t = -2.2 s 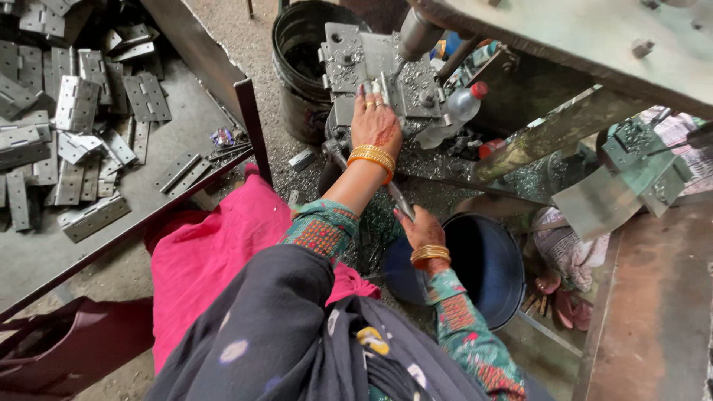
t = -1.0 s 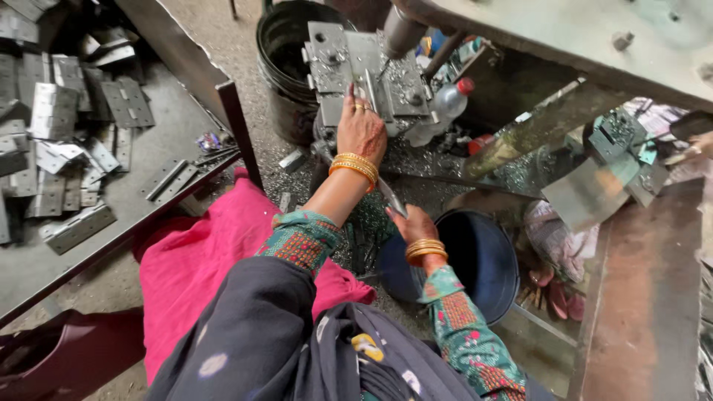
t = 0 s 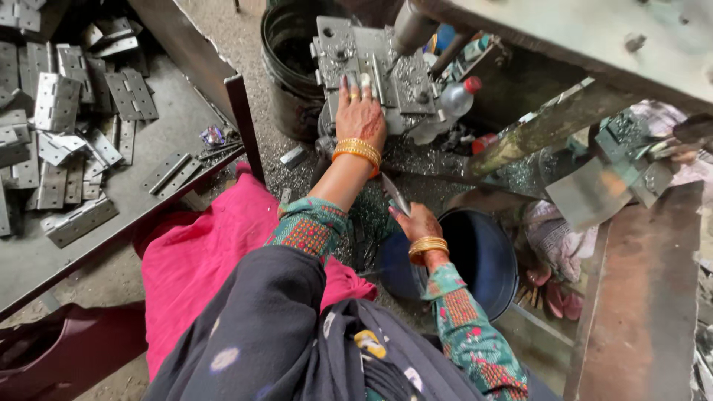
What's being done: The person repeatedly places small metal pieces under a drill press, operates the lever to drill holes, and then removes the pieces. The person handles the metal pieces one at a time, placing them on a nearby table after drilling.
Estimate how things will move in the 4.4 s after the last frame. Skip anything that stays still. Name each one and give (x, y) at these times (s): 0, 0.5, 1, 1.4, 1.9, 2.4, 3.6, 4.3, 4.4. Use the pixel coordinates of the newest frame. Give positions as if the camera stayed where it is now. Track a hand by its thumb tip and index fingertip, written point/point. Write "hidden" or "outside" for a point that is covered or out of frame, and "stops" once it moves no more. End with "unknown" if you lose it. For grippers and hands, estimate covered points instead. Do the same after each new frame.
metal drill press lever: (391, 190) (398, 185) (395, 175) (394, 190) (393, 190) (391, 194) (396, 177) (404, 182) (398, 184)
steel hinge with holes: (375, 78) (384, 68) (375, 79) (383, 75) (379, 61) (375, 57) (380, 88) (372, 77) (372, 77)
left hand: (377, 106)/(372, 94) (379, 106)/(375, 99) (379, 105)/(372, 97) (380, 102)/(377, 98) (373, 91)/(368, 85) (372, 81)/(368, 61) (384, 118)/(373, 102) (342, 134)/(339, 112) (297, 158)/(303, 139)
right hand: (390, 206)/(407, 210) (392, 207)/(411, 214) (409, 194)/(417, 189) (386, 211)/(401, 214) (388, 213)/(406, 219) (388, 215)/(404, 219) (401, 201)/(413, 202) (423, 185)/(438, 184) (425, 184)/(435, 187)

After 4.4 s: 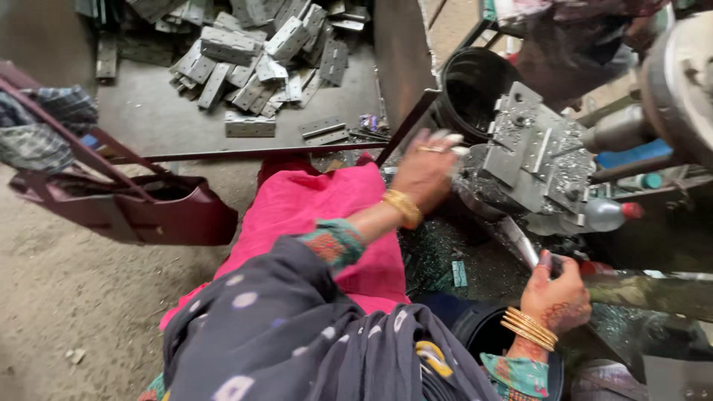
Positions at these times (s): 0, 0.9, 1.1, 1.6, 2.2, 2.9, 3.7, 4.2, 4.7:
metal drill press lever: (516, 236) (519, 231) (519, 224) (527, 220) (524, 229) (493, 237) (478, 243) (496, 240) (482, 244)
steel hinge with holes: (324, 131) (338, 110) (340, 110) (504, 146) (532, 160) (538, 154) (539, 130) (557, 119) (553, 117)
left hand: (448, 165)/(462, 153) (329, 117)/(325, 110) (331, 120)/(325, 103) (491, 151)/(494, 139) (534, 182)/(528, 168) (536, 169)/(533, 152) (535, 153)/(534, 142) (540, 141)/(536, 136) (538, 146)/(537, 138)
right hand: (545, 250)/(551, 260) (546, 250)/(556, 264) (540, 243)/(553, 251) (527, 240)/(546, 251) (515, 245)/(540, 246) (490, 260)/(497, 270) (469, 257)/(475, 267) (479, 256)/(490, 266) (474, 261)/(483, 266)

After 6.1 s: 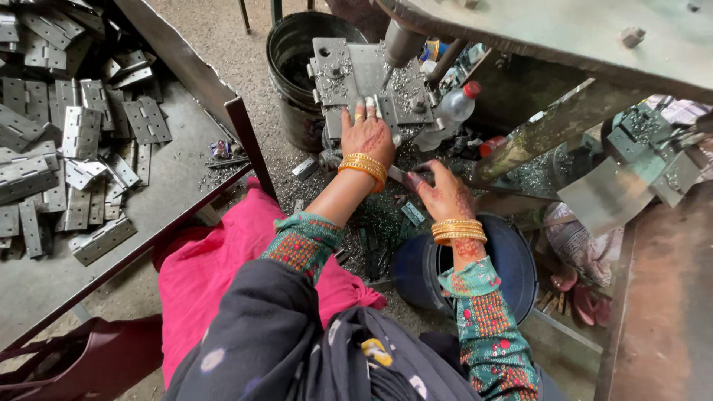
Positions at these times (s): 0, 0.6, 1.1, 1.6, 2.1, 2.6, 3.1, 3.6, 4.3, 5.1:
metal drill press lever: (399, 176) (398, 195) (398, 201) (398, 204) (396, 197) (399, 196) (403, 192) (402, 190) (402, 191) (398, 200)
steel hinge with holes: (377, 113) (375, 98) (379, 104) (379, 95) (373, 82) (377, 78) (379, 74) (377, 82) (376, 80) (373, 66)
left hand: (382, 135)/(376, 120) (387, 121)/(378, 107) (387, 129)/(376, 117) (380, 123)/(373, 116) (375, 110)/(368, 98) (378, 104)/(370, 93) (378, 108)/(373, 102) (377, 108)/(371, 92) (377, 106)/(370, 91) (379, 92)/(367, 73)
right hand: (412, 177)/(422, 168) (402, 214)/(416, 214) (396, 220)/(407, 217) (396, 225)/(411, 228) (397, 220)/(414, 221) (398, 216)/(415, 221) (399, 217)/(417, 221) (405, 209)/(422, 213) (405, 211)/(424, 214) (397, 223)/(413, 223)

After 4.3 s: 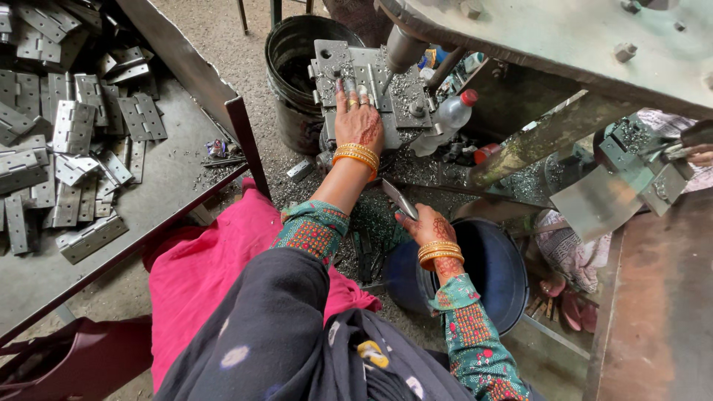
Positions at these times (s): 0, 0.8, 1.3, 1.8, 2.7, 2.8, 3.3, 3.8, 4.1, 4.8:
metal drill press lever: (396, 196) (390, 205) (398, 199) (406, 194) (403, 185) (402, 182) (403, 187) (398, 188) (396, 198) (391, 210)
steel hinge with holes: (91, 238) (91, 238) (91, 238) (156, 225) (232, 151) (344, 126) (374, 110) (373, 97) (376, 93) (366, 73)
left hand: (372, 112)/(365, 97) (374, 97)/(361, 79) (229, 201)/(221, 191) (164, 229)/(134, 219) (247, 159)/(241, 150) (337, 138)/(342, 139) (382, 133)/(377, 141) (380, 122)/(374, 121) (377, 122)/(370, 115) (372, 100)/(367, 89)
right hand: (398, 216)/(416, 219) (390, 228)/(405, 228) (433, 192)/(443, 188) (444, 185)/(454, 181) (423, 175)/(440, 173) (420, 173)/(435, 170) (418, 206)/(428, 189) (414, 210)/(421, 206) (397, 220)/(415, 222) (391, 227)/(407, 219)

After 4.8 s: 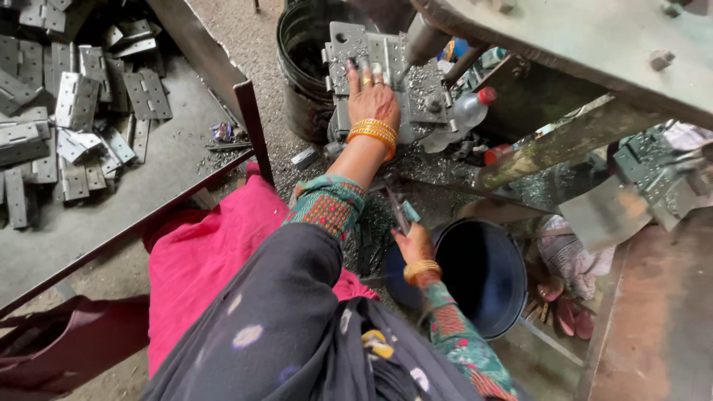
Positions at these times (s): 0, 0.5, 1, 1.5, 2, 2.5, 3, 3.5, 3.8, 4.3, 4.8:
metal drill press lever: (394, 205) (413, 182) (414, 184) (399, 201) (394, 203) (396, 205) (400, 201) (406, 193) (422, 181) (405, 162) (402, 179)
steel hinge with holes: (385, 61) (401, 130) (396, 123) (391, 96) (390, 86) (395, 79) (397, 60) hidden hidden hidden hidden
shiny steel hinge: (77, 101) (77, 101) (77, 101) (77, 101) (77, 101) (77, 101) (77, 101) (77, 101) (89, 87) (163, 128) (378, 109)
left hand: (388, 90)/(383, 78) (401, 145)/(406, 133) (395, 144)/(389, 141) (399, 115)/(388, 107) (395, 111)/(388, 98) (393, 105)/(390, 90) (394, 107)/(393, 100) (277, 156)/(268, 140) (102, 112)/(75, 98) (160, 142)/(159, 143) (378, 131)/(379, 119)
right hand: (392, 222)/(409, 216) (440, 171)/(466, 158) (431, 177)/(448, 171) (398, 220)/(416, 218) (392, 222)/(409, 224) (390, 225)/(405, 228) (395, 224)/(411, 229) (447, 195)/(454, 198) (465, 187)/(469, 190) (440, 171)/(450, 174) (423, 190)/(433, 186)

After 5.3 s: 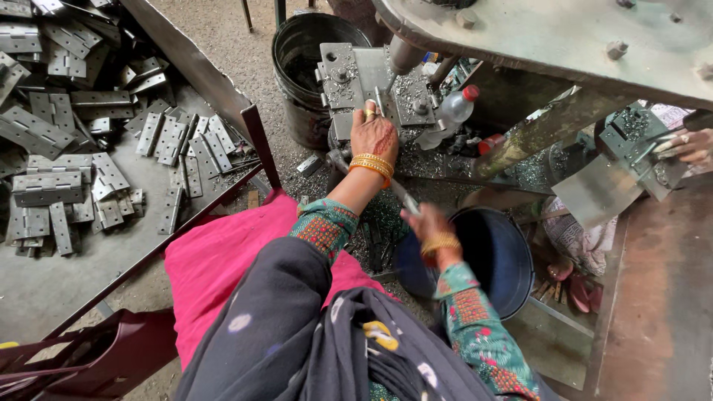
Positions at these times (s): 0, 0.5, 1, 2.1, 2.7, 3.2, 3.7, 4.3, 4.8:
shiny steel hinge: (378, 106) (374, 94) (376, 87) (392, 130) (392, 129) (379, 107) (384, 92) (377, 92) (376, 72)
left hand: (384, 127)/(378, 130) (377, 114)/(373, 111) (379, 115)/(378, 99) (379, 146)/(380, 132) (384, 158)/(380, 150) (390, 134)/(380, 134) (384, 120)/(380, 113) (380, 117)/(373, 114) (381, 102)/(372, 92)
right hand: (400, 215)/(414, 218) (397, 216)/(413, 218) (398, 220)/(414, 224) (417, 191)/(432, 186) (416, 191)/(431, 188) (393, 220)/(409, 226) (396, 218)/(415, 223) (406, 214)/(423, 217) (408, 213)/(424, 218)

